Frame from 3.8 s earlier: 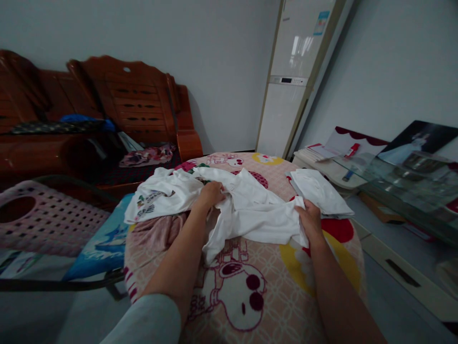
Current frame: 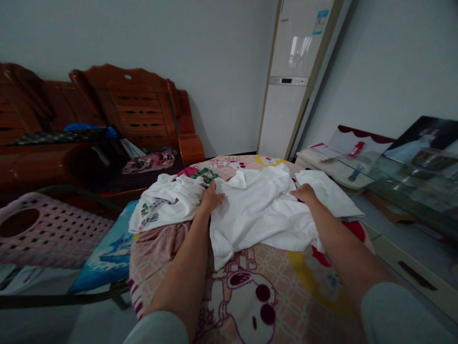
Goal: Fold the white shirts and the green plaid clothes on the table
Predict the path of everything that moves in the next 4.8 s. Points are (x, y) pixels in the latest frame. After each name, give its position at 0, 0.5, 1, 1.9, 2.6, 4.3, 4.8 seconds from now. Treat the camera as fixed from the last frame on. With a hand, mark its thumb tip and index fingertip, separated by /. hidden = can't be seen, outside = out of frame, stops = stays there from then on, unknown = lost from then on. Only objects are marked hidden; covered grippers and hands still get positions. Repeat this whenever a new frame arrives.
plain white T-shirt: (259, 212) (258, 206) (260, 205) (260, 201) (277, 213) (260, 225) (258, 227)
left hand: (222, 195)/(217, 182) (214, 182)/(215, 179) (219, 182)/(219, 172) (259, 228)/(264, 227) (286, 261)/(290, 254) (218, 197)/(220, 190) (218, 195)/(221, 190)
right hand: (293, 182)/(298, 178) (299, 173)/(298, 173) (296, 186)/(292, 183) (306, 222)/(314, 226) (345, 219)/(338, 216) (296, 168)/(292, 170) (281, 182)/(287, 181)

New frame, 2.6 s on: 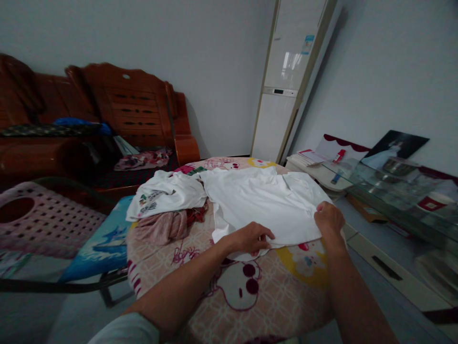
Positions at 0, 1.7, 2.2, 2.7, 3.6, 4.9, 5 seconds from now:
plain white T-shirt: (265, 207) (249, 219) (248, 222) (247, 222) (253, 217) (264, 212) (265, 212)
left hand: (270, 246)/(274, 241) (212, 193)/(213, 187) (211, 191)/(214, 186) (214, 190)/(217, 185) (218, 194)/(221, 187) (217, 198)/(223, 189) (217, 198)/(222, 189)
right hand: (322, 213)/(317, 210) (283, 169)/(280, 171) (270, 182)/(276, 181) (268, 180)/(270, 180) (294, 177)/(291, 178) (326, 197)/(323, 200) (327, 201)/(322, 203)

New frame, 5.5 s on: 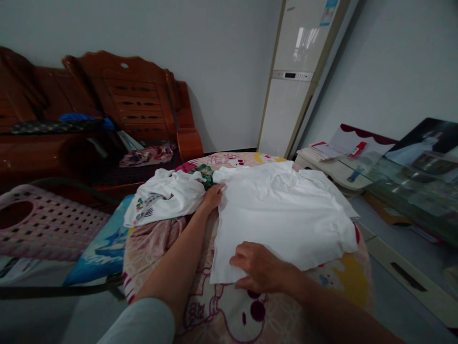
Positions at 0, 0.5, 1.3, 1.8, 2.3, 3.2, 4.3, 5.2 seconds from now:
left hand: (220, 193)/(226, 186) (220, 188)/(225, 183) (254, 200)/(255, 190) (255, 202)/(253, 190) (254, 201)/(253, 190) (254, 200)/(253, 189) (241, 194)/(238, 186) (218, 188)/(216, 182)
right hand: (234, 289)/(236, 269) (227, 274)/(228, 275) (223, 280)/(224, 285) (287, 225)/(286, 227) (304, 276)/(285, 265) (305, 268)/(300, 276) (269, 203)/(272, 194) (247, 235)/(243, 222)

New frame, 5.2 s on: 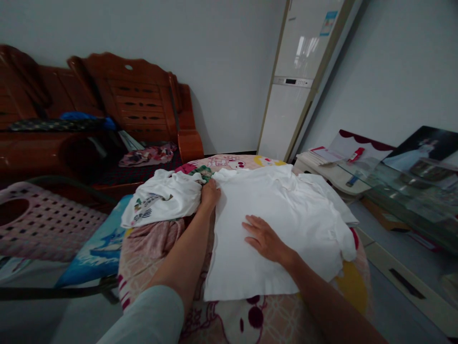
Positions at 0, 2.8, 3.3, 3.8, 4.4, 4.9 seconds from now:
plain white T-shirt: (276, 220) (294, 218) (294, 217) (293, 218) (268, 218) (253, 217)
right hand: (246, 238)/(242, 225) (256, 251)/(250, 236) (249, 264)/(250, 260) (255, 269)/(250, 271) (221, 263)/(221, 265) (218, 267)/(204, 266)

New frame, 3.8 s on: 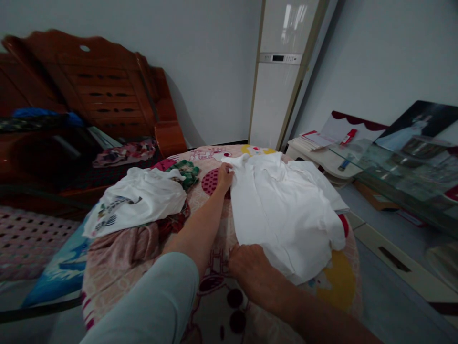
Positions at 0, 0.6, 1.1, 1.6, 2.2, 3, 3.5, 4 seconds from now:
plain white T-shirt: (281, 210) (255, 212) (239, 212) (236, 220) (236, 222) (237, 213) (237, 213) (236, 217)
left hand: (232, 173)/(235, 168) (208, 170)/(212, 163) (200, 174)/(203, 168) (223, 195)/(221, 185) (259, 212)/(261, 199) (284, 277)/(282, 268) (290, 274)/(290, 275) (268, 228)/(269, 211)
right hand: (239, 269)/(234, 272) (201, 267)/(202, 269) (195, 274)/(180, 274) (266, 220)/(262, 215) (285, 216)/(287, 222) (288, 218)/(286, 218) (287, 217)/(288, 219) (289, 221)/(287, 218)

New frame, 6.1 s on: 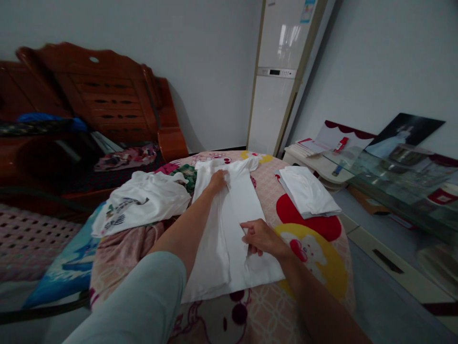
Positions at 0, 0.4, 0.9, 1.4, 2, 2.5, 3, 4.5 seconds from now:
right hand: (244, 240)/(238, 228) (242, 245)/(239, 231) (256, 226)/(252, 222) (258, 224)/(256, 220) (242, 203)/(239, 204) (227, 192)/(222, 195) (231, 183)/(227, 181) (222, 238)/(221, 241)

